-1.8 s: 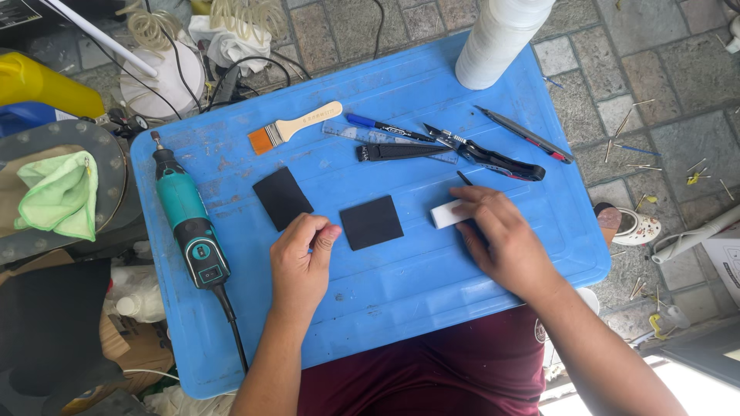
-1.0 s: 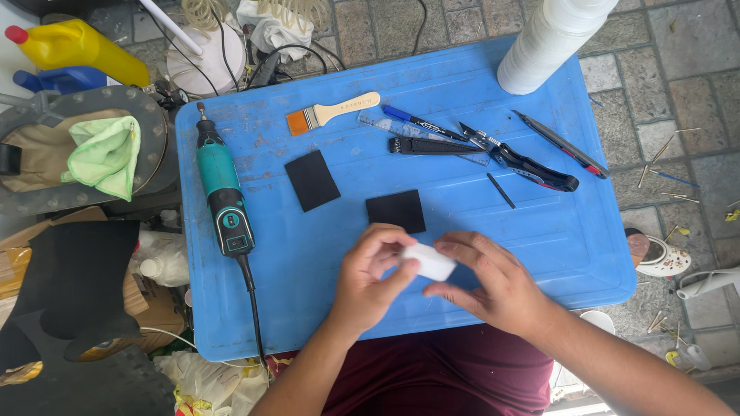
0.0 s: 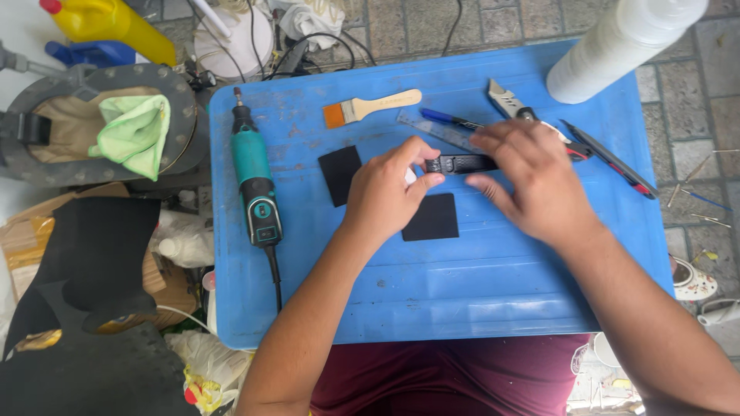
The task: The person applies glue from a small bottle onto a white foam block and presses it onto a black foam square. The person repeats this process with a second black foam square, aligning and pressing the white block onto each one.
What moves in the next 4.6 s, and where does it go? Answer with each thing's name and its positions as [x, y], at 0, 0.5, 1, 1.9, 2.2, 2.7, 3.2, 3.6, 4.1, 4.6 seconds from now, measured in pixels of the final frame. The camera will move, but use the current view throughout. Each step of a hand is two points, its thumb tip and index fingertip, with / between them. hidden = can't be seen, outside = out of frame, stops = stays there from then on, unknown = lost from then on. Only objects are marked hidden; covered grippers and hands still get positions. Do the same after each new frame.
white foam block: [409, 176] [425, 242] [662, 257] [699, 287] [682, 284] [462, 247] [418, 225] [361, 204] [359, 209] [340, 231]
black tapered plastic piece: [465, 164] [488, 231] [717, 310] [596, 366] hidden hidden hidden hidden hidden hidden
left hand: [442, 180]/[433, 157] [462, 227]/[451, 220] [723, 289]/[708, 276] [729, 313]/[731, 298] [707, 268]/[728, 265] [459, 246]/[457, 223] [406, 252]/[389, 210] [370, 220]/[348, 201] [362, 222]/[349, 194] [343, 249]/[327, 221]
right hand: [481, 178]/[487, 144] [476, 241]/[481, 230] [723, 334]/[732, 315] [593, 372]/[599, 369] [628, 363]/[632, 362] [705, 305]/[719, 309] [421, 247]/[415, 210] [428, 245]/[429, 209] [553, 137]/[601, 118] [409, 233]/[399, 203]

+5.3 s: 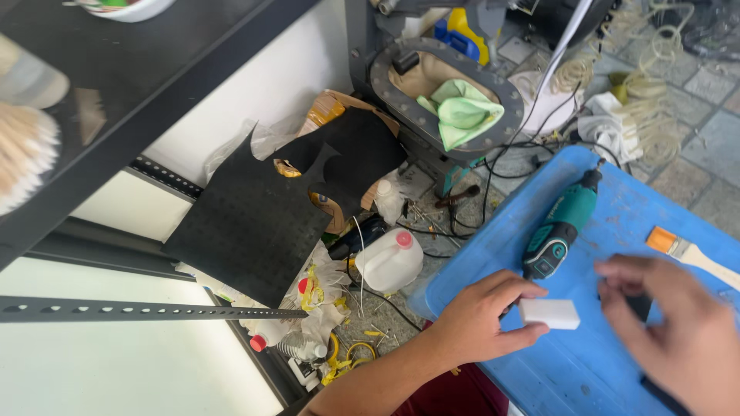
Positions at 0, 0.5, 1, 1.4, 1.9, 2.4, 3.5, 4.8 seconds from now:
white foam block: [549, 313] [496, 318] [552, 340] outside outside outside outside outside
small glue bottle: hidden hidden [703, 5] outside outside outside outside outside
left hand: [543, 334]/[540, 298] [495, 335]/[489, 301] [545, 357]/[549, 320] outside outside outside/[727, 415] outside outside
right hand: [604, 287]/[608, 260] [522, 78]/[531, 59] outside outside outside outside outside outside

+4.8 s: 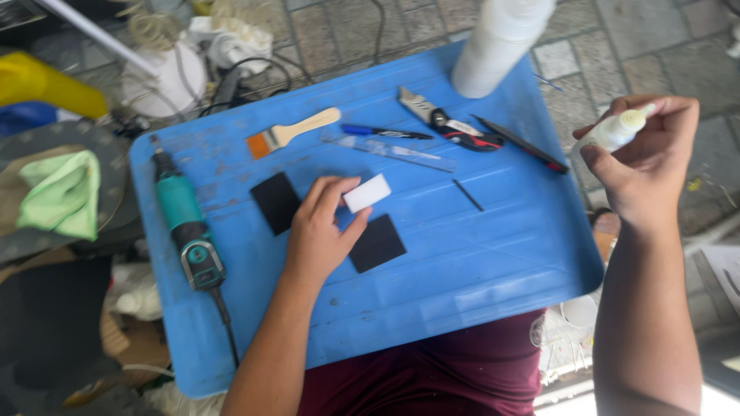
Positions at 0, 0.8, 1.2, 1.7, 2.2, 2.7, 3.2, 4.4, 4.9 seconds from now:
white foam block: [367, 193] [360, 190] [364, 191] [366, 193] [368, 194] [378, 180] [389, 176] stops
small glue bottle: [612, 132] [411, 168] [411, 167] [410, 168] [414, 164] [428, 156] [434, 147] stops
left hand: [368, 210]/[357, 183] [364, 207]/[348, 181] [367, 208]/[353, 185] [369, 209]/[356, 185] [371, 210]/[358, 185] [383, 196]/[366, 176] [397, 194]/[377, 178] stops
right hand: [582, 152]/[631, 118] [419, 182]/[405, 156] [423, 173]/[411, 155] [428, 170]/[411, 154] [432, 168]/[413, 151] [444, 160]/[428, 143] [450, 152]/[435, 135] stops

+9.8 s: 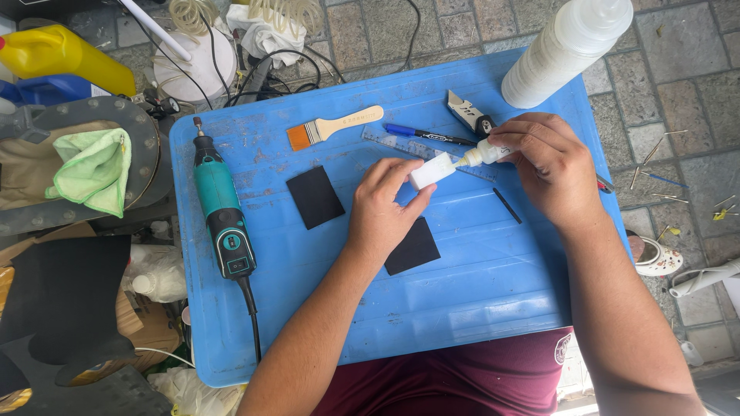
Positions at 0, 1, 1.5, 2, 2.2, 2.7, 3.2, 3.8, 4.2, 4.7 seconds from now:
white foam block: [431, 171] [436, 174] [433, 173] [431, 171] [431, 173] [427, 169] [432, 170] [439, 176] [475, 174] [392, 238]
small glue bottle: [488, 151] [489, 147] [487, 147] [573, 109] [574, 101] [569, 97] stops
black foam square: [410, 246] [410, 246] [410, 246] [410, 246] [410, 246] [410, 246] [410, 246] [410, 246] [410, 246] [378, 263]
left hand: [434, 188]/[422, 163] [436, 190]/[425, 166] [435, 188]/[423, 163] [433, 188]/[421, 162] [433, 189]/[420, 162] [434, 187]/[415, 168] [441, 191]/[396, 160] [454, 204]/[439, 185] [413, 267]/[383, 219] [390, 279]/[363, 238]
right hand: [511, 155]/[493, 138] [511, 151]/[497, 133] [503, 155]/[495, 133] [557, 127]/[585, 97] [563, 113]/[591, 86] [557, 125]/[610, 86] [448, 182]/[456, 189] [443, 183]/[457, 185] [474, 187]/[488, 175] [404, 248]/[394, 221]

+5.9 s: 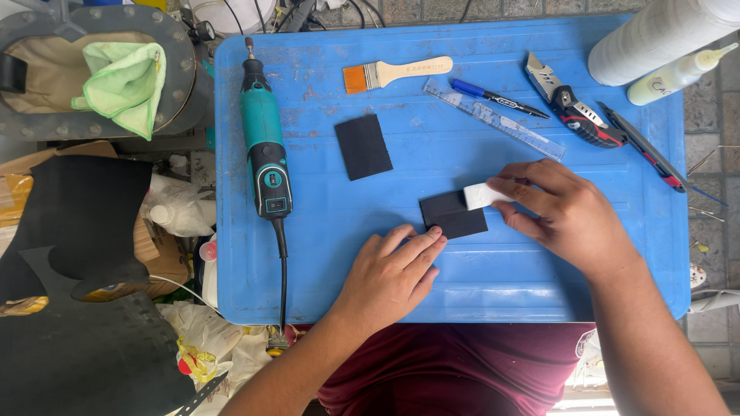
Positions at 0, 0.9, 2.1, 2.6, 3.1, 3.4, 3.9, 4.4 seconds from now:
white foam block: [488, 194] [444, 215] [456, 219] [469, 216] [470, 216] [516, 207] [514, 213] [457, 211]
black foam square: [453, 215] [449, 220] [465, 211] [464, 209] [468, 207] [473, 208] [477, 208] [465, 210]
left hand: [435, 272]/[441, 241] [435, 247]/[421, 197] [410, 239]/[425, 186] [418, 242]/[425, 188] [448, 238]/[429, 187] stops
right hand: [498, 210]/[493, 183] [454, 231]/[448, 207] [464, 235]/[460, 212] [480, 233]/[472, 207] [482, 232]/[475, 209] [526, 224]/[520, 200] [527, 228]/[521, 206] [473, 230]/[463, 204]

